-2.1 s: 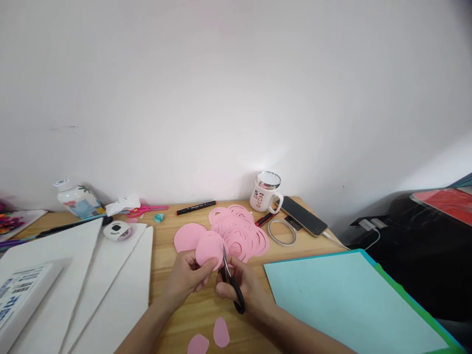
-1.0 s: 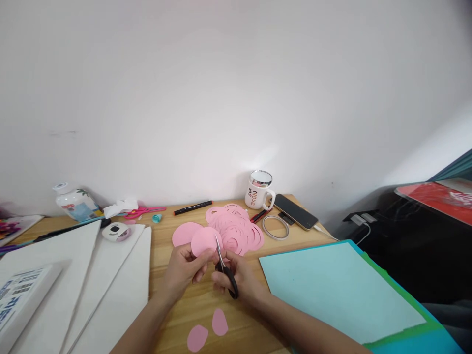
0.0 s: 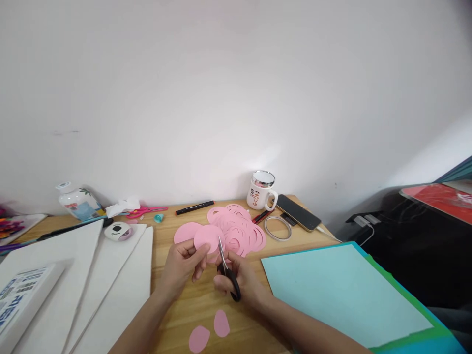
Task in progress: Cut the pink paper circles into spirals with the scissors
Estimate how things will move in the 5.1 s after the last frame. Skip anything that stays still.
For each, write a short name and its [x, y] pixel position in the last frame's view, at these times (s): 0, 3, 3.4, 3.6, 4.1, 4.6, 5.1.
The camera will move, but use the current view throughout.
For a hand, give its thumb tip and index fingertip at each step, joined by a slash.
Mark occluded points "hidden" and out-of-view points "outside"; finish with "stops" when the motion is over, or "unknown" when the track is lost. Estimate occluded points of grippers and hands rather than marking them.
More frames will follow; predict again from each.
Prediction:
black-handled scissors: [227, 272] [289, 269] [289, 269] [286, 266] [284, 258] [264, 303] outside
pink paper circle with spiral cut: [208, 242] [212, 263] [212, 263] [213, 261] [212, 256] [213, 260] [206, 229]

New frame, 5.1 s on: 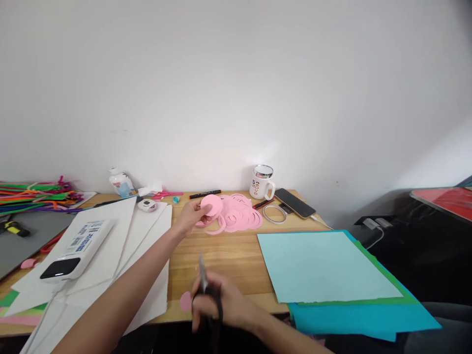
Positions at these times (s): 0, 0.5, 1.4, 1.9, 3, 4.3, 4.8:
black-handled scissors: [207, 292] [286, 236] [228, 233] [229, 236] stops
pink paper circle with spiral cut: [212, 208] [207, 202] [202, 209] [206, 213] [218, 220] stops
left hand: [214, 207]/[211, 211] [211, 199]/[211, 203] [206, 203]/[206, 206] [210, 209]/[208, 214] [225, 218]/[221, 223] [223, 218]/[216, 227] [221, 216]/[217, 224]
right hand: [197, 315]/[196, 310] [279, 226]/[274, 232] [221, 238]/[216, 233] [220, 239]/[217, 234] [221, 228]/[227, 226] [220, 232]/[225, 228] [219, 233]/[224, 227]

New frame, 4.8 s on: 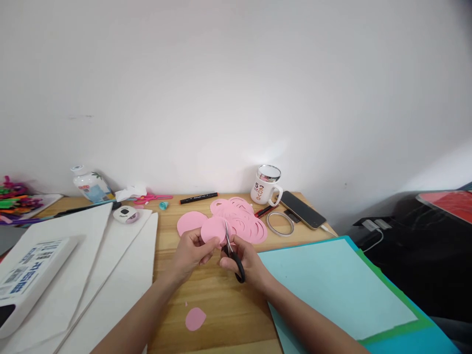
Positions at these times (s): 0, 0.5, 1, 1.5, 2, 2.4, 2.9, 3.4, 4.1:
left hand: [221, 238]/[215, 247] [221, 239]/[214, 248] [219, 237]/[210, 246] [218, 233]/[210, 243] [220, 238]/[214, 248] [219, 236]/[211, 245] [218, 235]/[207, 245] [218, 232]/[209, 248] [224, 240]/[225, 260]

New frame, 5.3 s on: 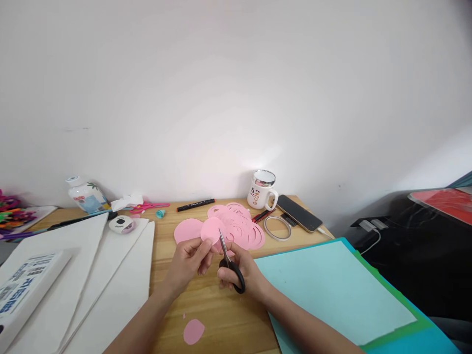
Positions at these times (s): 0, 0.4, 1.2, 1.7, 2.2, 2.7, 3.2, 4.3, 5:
left hand: [213, 241]/[214, 258] [219, 249]/[216, 270] [215, 244]/[212, 261] [214, 242]/[212, 258] [220, 248]/[219, 271] [217, 247]/[217, 267] [212, 240]/[212, 257] [216, 243]/[206, 267] [216, 242]/[211, 263]
right hand: [216, 277]/[221, 258] [217, 280]/[221, 258] [217, 277]/[224, 256] [217, 273]/[222, 256] [218, 283]/[220, 256] [217, 281]/[220, 255] [215, 279]/[220, 254] [220, 284]/[218, 266] [216, 289]/[214, 266]

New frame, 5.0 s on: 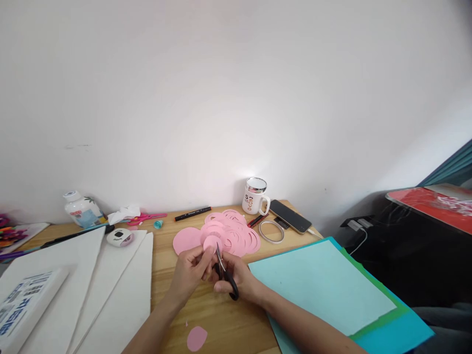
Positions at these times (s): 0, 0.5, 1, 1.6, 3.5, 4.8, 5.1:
black-handled scissors: [225, 274] [225, 271] [228, 272] [226, 269] [289, 219] [238, 249] [239, 251]
pink paper circle with spiral cut: [212, 243] [212, 246] [212, 246] [210, 247] [214, 276] stops
left hand: [216, 248]/[212, 269] [217, 251]/[211, 271] [214, 250]/[209, 272] [211, 249]/[201, 272] unknown
right hand: [217, 292]/[215, 272] [221, 287]/[218, 271] [218, 282]/[218, 273] [214, 278]/[218, 274] [284, 221]/[288, 213] [224, 249]/[230, 247] [228, 246]/[231, 252]

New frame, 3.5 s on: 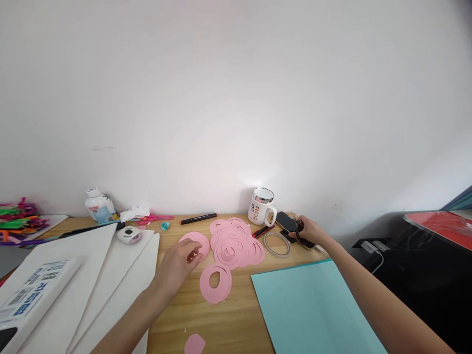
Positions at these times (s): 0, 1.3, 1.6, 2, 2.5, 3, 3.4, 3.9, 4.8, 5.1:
black-handled scissors: [296, 232] [243, 256] [244, 259] [242, 263] [248, 252] [237, 259] [254, 242] [242, 253] [235, 271] [234, 270]
pink paper circle with spiral cut: [215, 283] [215, 283] [215, 283] [215, 283] [215, 283] [213, 277] [233, 250] [230, 253] hidden hidden
large pink paper circle: [195, 245] [197, 246] [198, 245] [201, 244] [207, 240] [209, 245] [211, 229] [215, 233] [212, 245] [212, 244]
right hand: [292, 234]/[296, 226] [230, 254]/[235, 253] [233, 251]/[236, 259] [231, 260]/[232, 266] [235, 251]/[242, 248] [224, 269]/[233, 255] [243, 243]/[251, 235] [230, 254]/[234, 246] [224, 279]/[224, 268] [225, 274]/[226, 268]

